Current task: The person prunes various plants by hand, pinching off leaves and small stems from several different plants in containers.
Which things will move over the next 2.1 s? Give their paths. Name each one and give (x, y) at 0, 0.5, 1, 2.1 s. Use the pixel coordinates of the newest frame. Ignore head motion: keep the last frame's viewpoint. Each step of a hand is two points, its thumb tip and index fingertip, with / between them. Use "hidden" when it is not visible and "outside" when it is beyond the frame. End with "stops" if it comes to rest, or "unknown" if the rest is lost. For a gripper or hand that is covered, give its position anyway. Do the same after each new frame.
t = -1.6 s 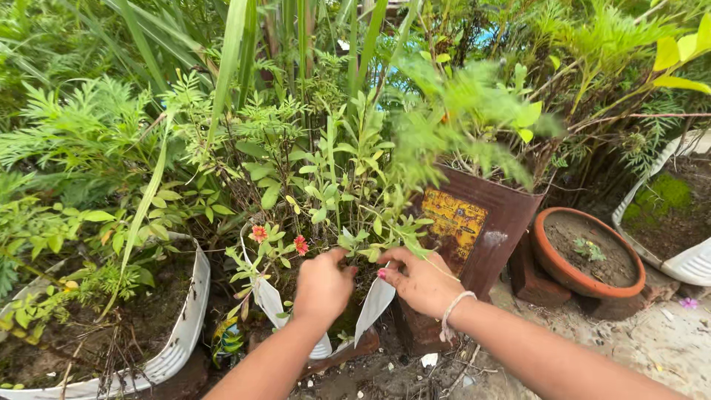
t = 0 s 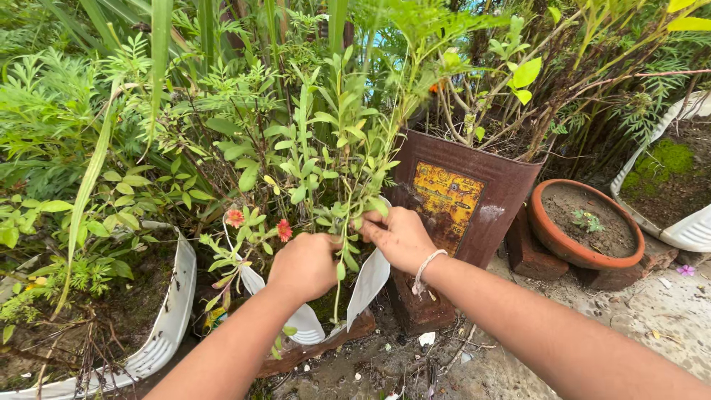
white plastic pipe: hidden hidden (365, 359) (146, 342)
right hand: (361, 226)/(360, 229) (364, 225)/(347, 221) (361, 225)/(350, 203) (393, 218)/(368, 183)

